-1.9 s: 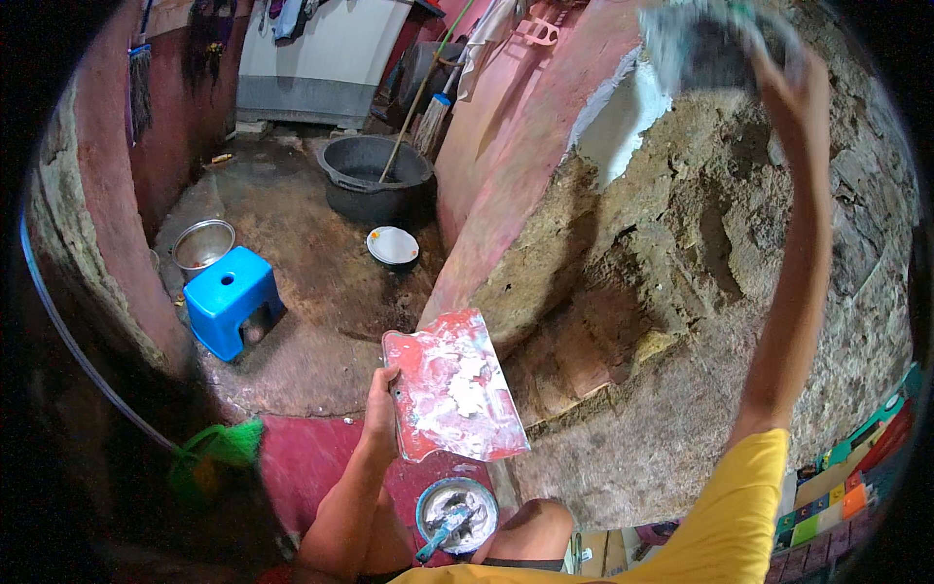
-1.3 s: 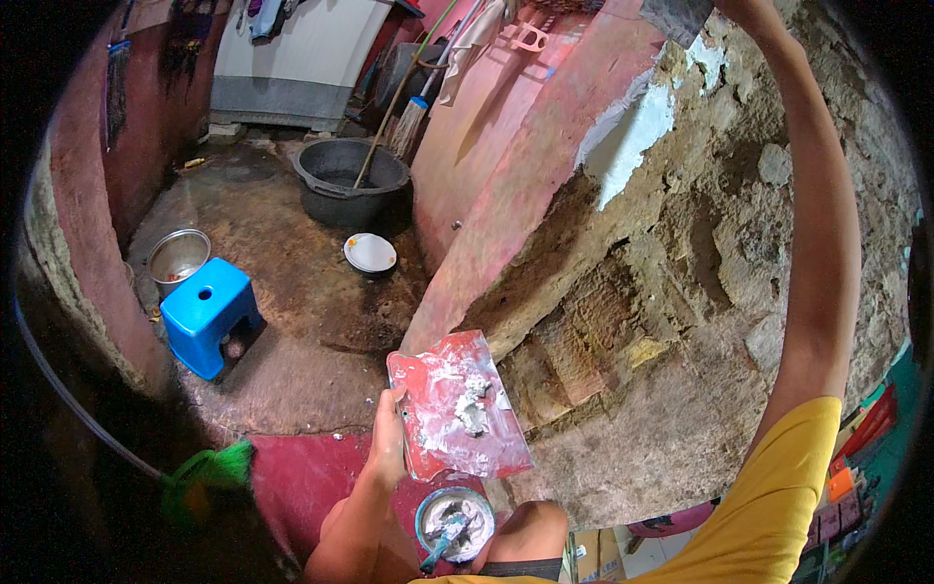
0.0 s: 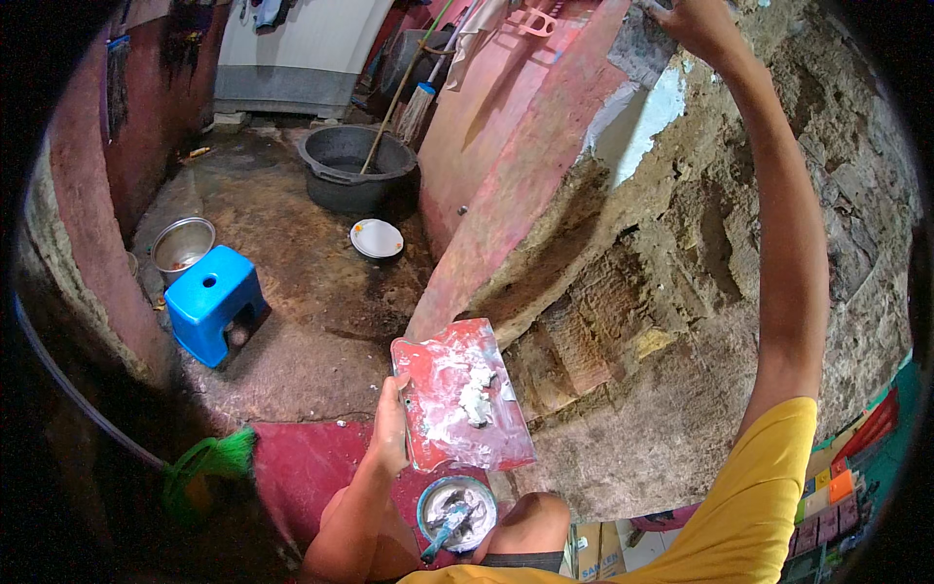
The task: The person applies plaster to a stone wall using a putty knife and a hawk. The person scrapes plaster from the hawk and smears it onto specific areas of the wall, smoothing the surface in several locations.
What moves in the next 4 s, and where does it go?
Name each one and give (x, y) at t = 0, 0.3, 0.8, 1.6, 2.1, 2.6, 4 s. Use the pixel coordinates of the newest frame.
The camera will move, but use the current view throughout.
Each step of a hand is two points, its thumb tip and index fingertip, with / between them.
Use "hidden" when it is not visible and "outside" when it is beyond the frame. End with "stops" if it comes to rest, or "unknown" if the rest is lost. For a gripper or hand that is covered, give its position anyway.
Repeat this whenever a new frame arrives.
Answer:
red plaster hawk board: (461, 397) (461, 397) (462, 397) (462, 398) (435, 384) (427, 395) (419, 441)
wide metal putty knife: (644, 42) (637, 48) (624, 50) (586, 93) (500, 259) (542, 382) (547, 394)
left hand: (404, 374)/(440, 376) (405, 376)/(442, 375) (405, 376)/(439, 375) (408, 377)/(441, 374) (372, 365)/(401, 358) (363, 379)/(387, 373) (387, 380)/(403, 391)
right hand: (669, 11)/(669, 2) (660, 14)/(662, 9) (650, 19)/(651, 13) (598, 50)/(597, 36) (524, 216)/(520, 192) (560, 402)/(558, 385) (572, 386)/(576, 363)

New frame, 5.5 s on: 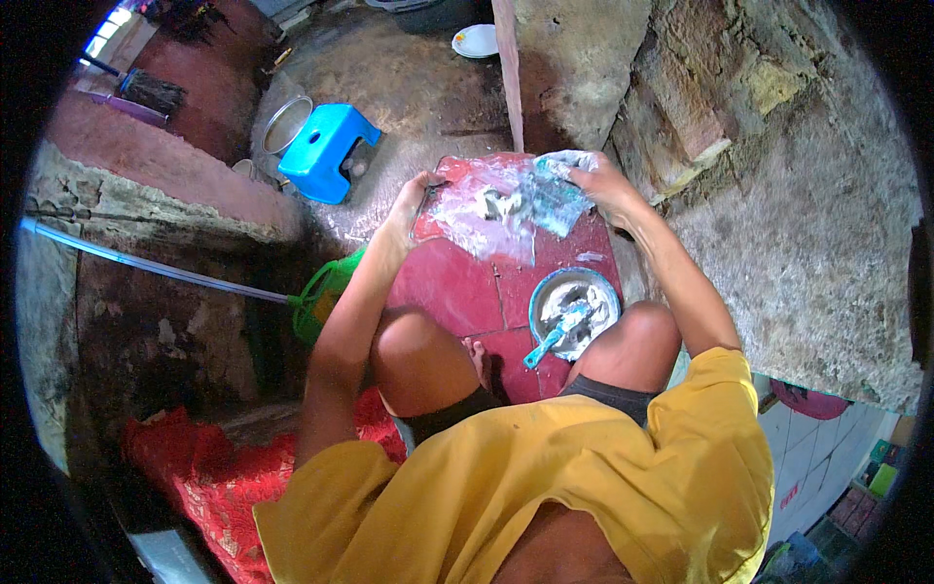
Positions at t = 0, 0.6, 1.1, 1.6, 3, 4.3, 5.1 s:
red plaster hawk board: (485, 207) (483, 212) (458, 190) (455, 197) (466, 199) (476, 216) (471, 206)
wide metal putty knife: (562, 190) (580, 162) (543, 183) (611, 163) (543, 168) (556, 172) (518, 162)
left hand: (439, 177)/(463, 181) (429, 169)/(445, 174) (409, 161)/(428, 161) (400, 163)/(417, 167) (416, 166)/(430, 169) (434, 175)/(453, 187) (433, 173)/(454, 185)
right hand: (556, 168)/(544, 163) (604, 181)/(586, 147) (579, 227)/(549, 207) (623, 175)/(619, 140) (571, 186)/(545, 157) (573, 154)/(568, 134) (542, 163)/(521, 120)

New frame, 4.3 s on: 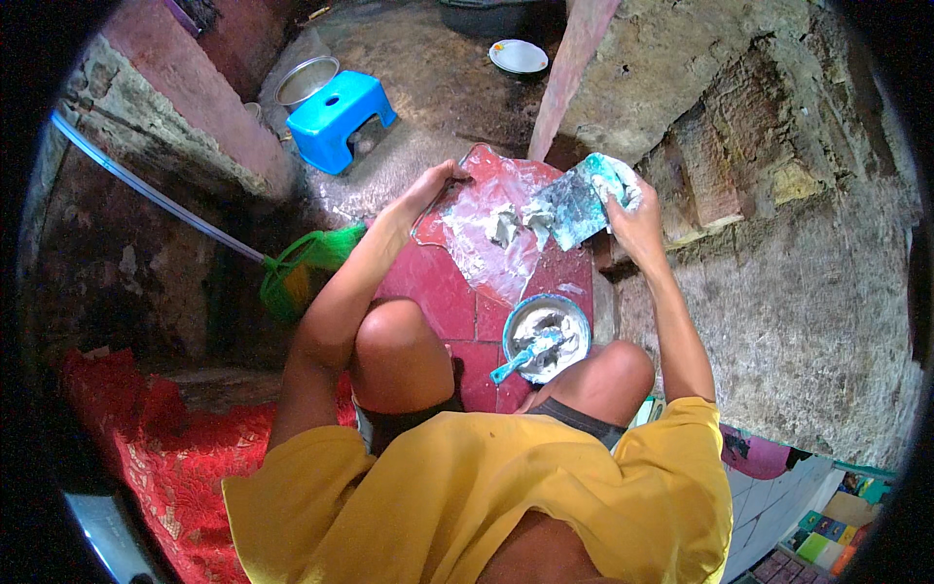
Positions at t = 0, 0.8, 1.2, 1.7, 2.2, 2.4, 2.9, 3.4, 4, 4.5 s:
red plaster hawk board: (489, 222) (491, 211) (493, 209) (488, 207) (479, 186) (473, 186) (478, 231) (474, 224) (477, 215) (487, 154)
wide metal putty knife: (582, 201) (564, 183) (588, 167) (606, 167) (580, 165) (573, 185) (612, 170) (580, 197) (561, 214) (641, 134)
left hand: (461, 171)/(474, 187) (465, 168)/(481, 186) (461, 166)/(474, 181) (442, 158)/(451, 165) (441, 150)/(457, 157) (430, 148)/(448, 152) (451, 171)/(464, 190) (449, 169)/(462, 181) (439, 169)/(454, 181) (433, 114)/(450, 123)
right hand: (603, 190)/(603, 171) (584, 191)/(580, 147) (606, 157)/(605, 137) (624, 156)/(621, 143) (607, 209)/(591, 180) (602, 230)/(581, 203) (640, 172)/(641, 143) (601, 189)/(596, 167) (572, 206)/(561, 181) (658, 179)/(669, 110)

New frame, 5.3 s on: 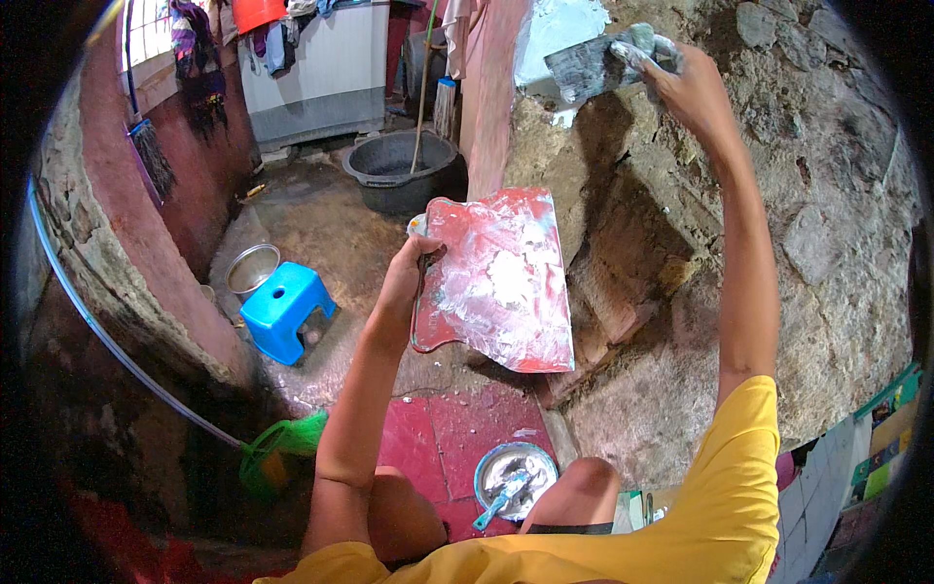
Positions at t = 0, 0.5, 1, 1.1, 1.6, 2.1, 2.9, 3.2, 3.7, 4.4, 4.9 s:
wide metal putty knife: (598, 64) (560, 64) (551, 47) (557, 37) (561, 59) (569, 22) (616, 36) (582, 68) (582, 68) (611, 21) (574, 17)
right hand: (640, 63)/(650, 62) (586, 48)/(614, 40) (585, 32)/(607, 22) (589, 23)/(618, 18) (578, 44)/(616, 35) (595, 6)/(633, 4) (640, 28)/(663, 22) (607, 57)/(626, 41) (613, 55)/(630, 37) (629, 14)/(662, 11) (592, 3)/outside

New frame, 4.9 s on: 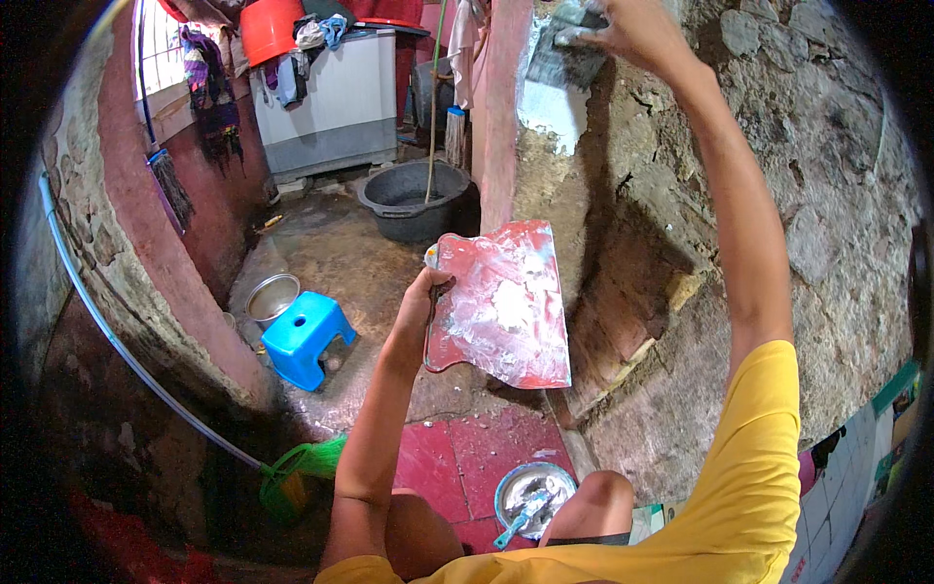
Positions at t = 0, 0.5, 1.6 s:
wide metal putty knife: (566, 48) (552, 70) (569, 31)
right hand: (581, 33)/(612, 24) (572, 50)/(584, 28) (601, 33)/(611, 58)

